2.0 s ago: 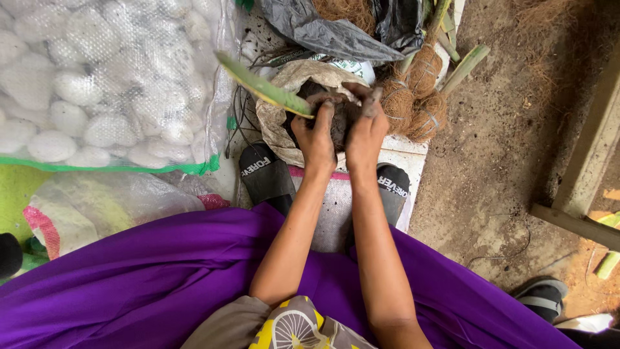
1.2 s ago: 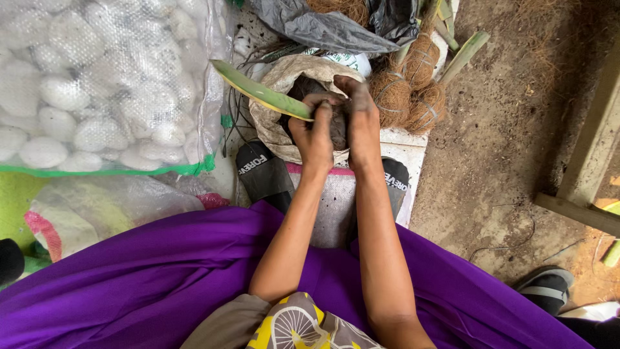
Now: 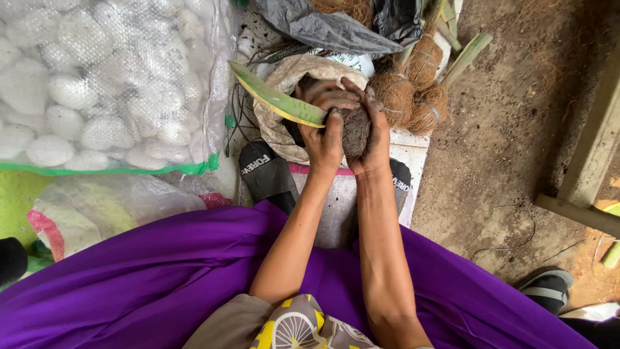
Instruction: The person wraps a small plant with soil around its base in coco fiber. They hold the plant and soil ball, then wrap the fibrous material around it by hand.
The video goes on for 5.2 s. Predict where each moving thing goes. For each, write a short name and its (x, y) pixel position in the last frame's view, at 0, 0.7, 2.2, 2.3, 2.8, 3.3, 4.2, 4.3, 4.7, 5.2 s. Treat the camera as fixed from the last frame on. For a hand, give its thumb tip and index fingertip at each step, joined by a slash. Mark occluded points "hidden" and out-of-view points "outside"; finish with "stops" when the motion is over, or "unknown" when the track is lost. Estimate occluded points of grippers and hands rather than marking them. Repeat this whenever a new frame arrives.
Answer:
snake plant cutting with soil ball: (351, 129) (351, 115) (354, 135) (355, 137) (340, 123) (350, 127) (337, 118) (336, 127) (338, 135) (339, 137)
left hand: (337, 112)/(351, 110) (322, 98)/(337, 86) (347, 112)/(364, 111) (352, 114)/(370, 114) (323, 101)/(339, 80) (333, 101)/(349, 103) (319, 88)/(329, 83) (328, 103)/(340, 100) (321, 114)/(334, 113) (326, 120)/(335, 107)
right hand: (378, 97)/(351, 82) (342, 119)/(352, 97) (379, 109)/(355, 104) (381, 106)/(357, 103) (362, 107)/(354, 93) (388, 94)/(373, 78) (373, 86)/(362, 67) (358, 93)/(363, 72) (364, 98)/(348, 83) (337, 131)/(340, 100)

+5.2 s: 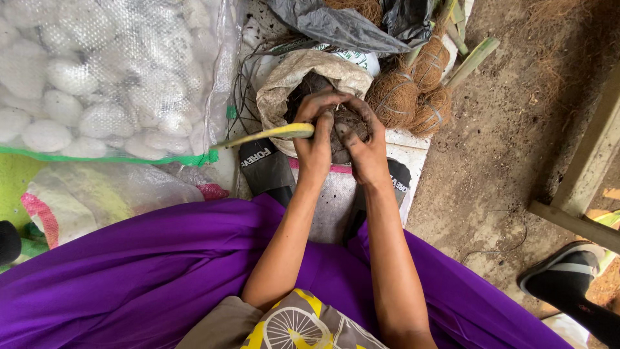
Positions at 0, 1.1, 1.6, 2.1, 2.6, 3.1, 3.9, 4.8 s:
snake plant cutting with soil ball: (341, 134) (343, 132) (344, 138) (351, 144) (334, 132) (342, 135) (354, 146) (329, 126)
left hand: (329, 116)/(338, 103) (351, 126)/(348, 115) (350, 132)/(353, 123) (346, 128)/(346, 99) (326, 112)/(346, 101) (337, 117)/(346, 112) (349, 130)/(358, 126) (313, 109)/(320, 101)
right hand: (339, 128)/(343, 97) (371, 112)/(362, 104) (374, 104)/(360, 96) (361, 113)/(350, 116) (355, 110)/(350, 106) (365, 103)/(349, 97) (377, 105)/(338, 100) (364, 113)/(338, 101)

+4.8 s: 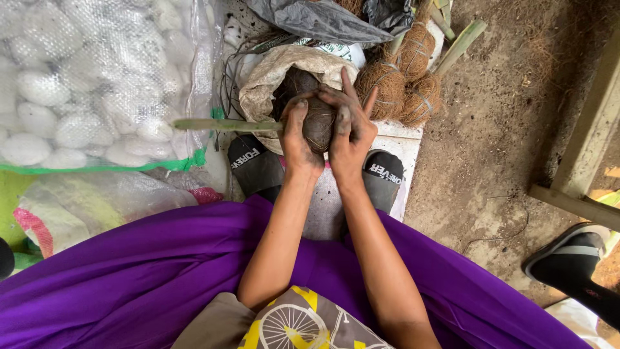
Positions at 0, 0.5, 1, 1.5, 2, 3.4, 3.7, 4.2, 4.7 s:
snake plant cutting with soil ball: (319, 122) (341, 134) (340, 137) (334, 122) (331, 116) (337, 122) (329, 126) (332, 129) (345, 135)
left hand: (302, 106)/(309, 97) (342, 128)/(345, 112) (338, 127)/(345, 106) (326, 107)/(336, 87) (311, 103)/(316, 96) (330, 100)/(323, 81) (318, 101)/(323, 98) (336, 118)/(339, 105) (344, 123)/(339, 91)
right hand: (351, 106)/(326, 96) (371, 87)/(330, 82) (356, 98)/(339, 98) (361, 107)/(347, 93) (320, 116)/(335, 87) (355, 97)/(346, 95) (347, 112)/(336, 104) (364, 91)/(342, 75) (363, 98)/(338, 101)

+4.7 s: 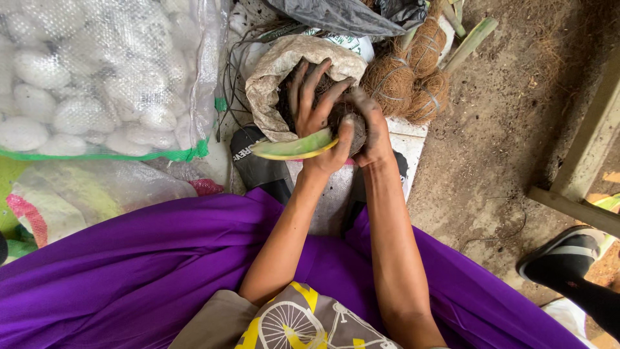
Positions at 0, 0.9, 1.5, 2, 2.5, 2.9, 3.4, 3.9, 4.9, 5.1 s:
snake plant cutting with soil ball: (349, 130) (330, 125) (341, 119) (322, 114) (343, 128) (324, 124) (335, 125) (334, 125) (338, 127) (333, 119)
left hand: (350, 118)/(346, 85) (330, 112)/(336, 99) (338, 100)/(318, 66) (307, 90)/(315, 82) (325, 114)/(346, 79) (307, 92)/(330, 85) (319, 104)/(336, 98) (320, 93)/(309, 61) (327, 104)/(334, 68) (313, 95)/(308, 67)
right hand: (369, 93)/(342, 95) (356, 90)/(353, 65) (359, 96)/(340, 89) (350, 106)/(335, 78) (366, 92)/(333, 93) (336, 104)/(329, 98) (369, 93)/(351, 66) (342, 101)/(333, 98) (345, 100)/(336, 98) (350, 96)/(335, 95)

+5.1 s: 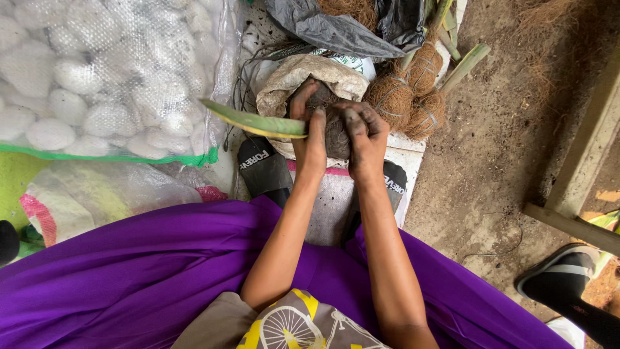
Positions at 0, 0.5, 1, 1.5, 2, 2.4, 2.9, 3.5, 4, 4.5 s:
snake plant cutting with soil ball: (336, 133) (341, 132) (335, 133) (337, 136) (346, 144) (331, 135) (346, 137) (342, 142) (335, 132) (349, 141)
left hand: (318, 109)/(313, 84) (337, 114)/(342, 105) (331, 116)/(339, 106) (331, 115)/(338, 110) (340, 124)/(323, 89) (322, 115)/(333, 104) (346, 139)/(343, 100) (338, 132)/(334, 76) (322, 113)/(334, 98) (343, 135)/(358, 92)
right hand: (353, 111)/(338, 110) (363, 117)/(355, 100) (349, 118)/(356, 89) (348, 111)/(348, 91) (355, 119)/(339, 114) (346, 121)/(341, 115) (382, 118)/(361, 79) (351, 116)/(337, 114) (353, 128)/(342, 103) (383, 111)/(349, 103)

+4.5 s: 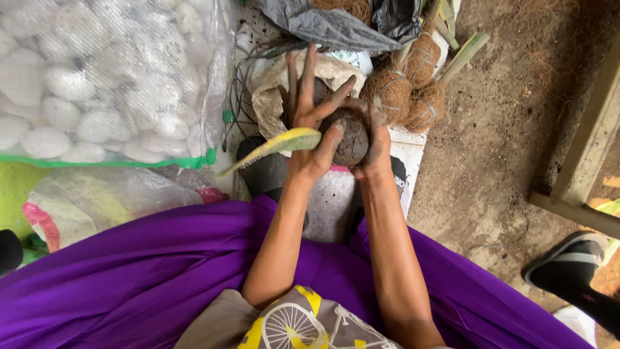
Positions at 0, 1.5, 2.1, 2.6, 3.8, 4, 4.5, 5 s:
snake plant cutting with soil ball: (348, 137) (327, 133) (346, 137) (338, 129) (351, 140) (346, 144) (329, 133) (327, 132)
left hand: (341, 131)/(355, 87) (335, 121)/(338, 108) (358, 124)/(321, 73) (324, 109)/(290, 75) (362, 129)/(340, 78) (349, 124)/(315, 72) (314, 109)/(327, 91) (321, 114)/(329, 102)
right hand: (381, 105)/(346, 98) (347, 103)/(336, 86) (362, 114)/(335, 113) (354, 106)/(342, 104) (382, 104)/(340, 92) (357, 121)/(341, 118) (338, 129)/(336, 111) (344, 105)/(353, 69)

